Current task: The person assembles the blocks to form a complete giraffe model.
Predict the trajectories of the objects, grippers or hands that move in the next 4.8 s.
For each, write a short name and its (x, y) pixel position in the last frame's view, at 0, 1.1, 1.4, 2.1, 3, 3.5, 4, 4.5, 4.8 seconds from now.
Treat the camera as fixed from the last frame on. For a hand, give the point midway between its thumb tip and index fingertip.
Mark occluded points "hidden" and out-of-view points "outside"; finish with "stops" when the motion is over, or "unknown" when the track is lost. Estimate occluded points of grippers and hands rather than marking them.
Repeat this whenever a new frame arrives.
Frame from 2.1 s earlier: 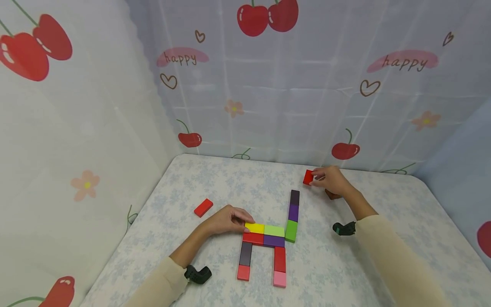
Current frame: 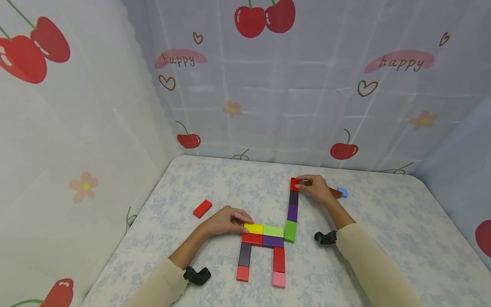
small light blue block: (342, 192) (342, 192) (342, 192) (345, 189) (320, 179) (300, 178) (296, 174) stops
right hand: (299, 183) (341, 177) (346, 184) (348, 188) (324, 179) (304, 179) (299, 173) stops

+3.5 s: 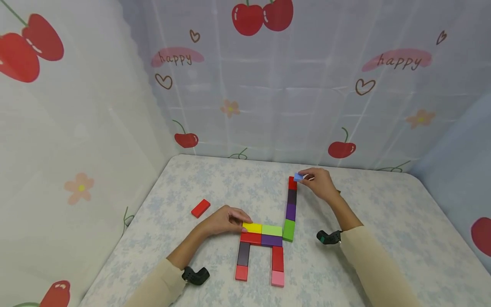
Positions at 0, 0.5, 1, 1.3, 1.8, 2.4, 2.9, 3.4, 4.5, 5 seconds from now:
right hand: (302, 178) (297, 172) (298, 173) (298, 173) (298, 173) (297, 174) (296, 174) (309, 169) (328, 188) (327, 188)

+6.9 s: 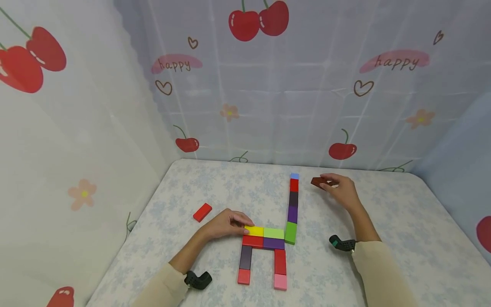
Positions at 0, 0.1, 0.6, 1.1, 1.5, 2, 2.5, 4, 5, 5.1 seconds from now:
brown angular block: (319, 182) (317, 180) (312, 177) (308, 176) stops
right hand: (323, 180) (321, 178) (314, 175) (310, 175) (310, 174) (309, 176) (309, 175) (304, 212) (296, 235) (295, 234)

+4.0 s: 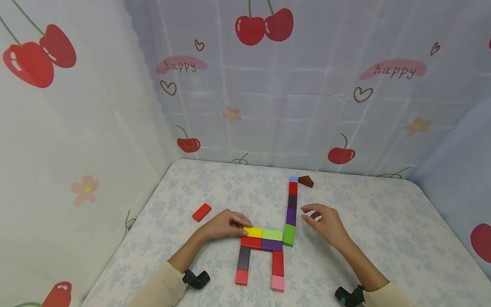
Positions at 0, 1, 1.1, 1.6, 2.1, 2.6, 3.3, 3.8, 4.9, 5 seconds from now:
red rectangular block: (202, 212) (202, 212) (202, 212) (202, 212) (202, 212) (209, 216) (225, 227) (228, 229) (231, 233) (231, 234)
right hand: (304, 213) (295, 236) stops

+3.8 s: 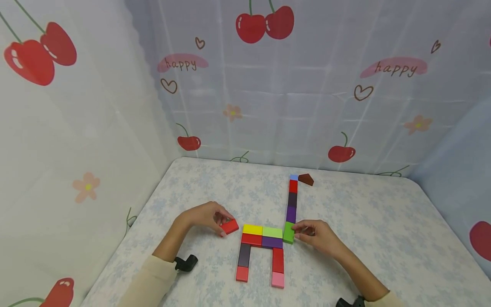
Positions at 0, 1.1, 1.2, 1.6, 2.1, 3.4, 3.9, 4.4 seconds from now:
left hand: (232, 229) (232, 230) (232, 230) (234, 231) (232, 232) (226, 217) (224, 224) (224, 226)

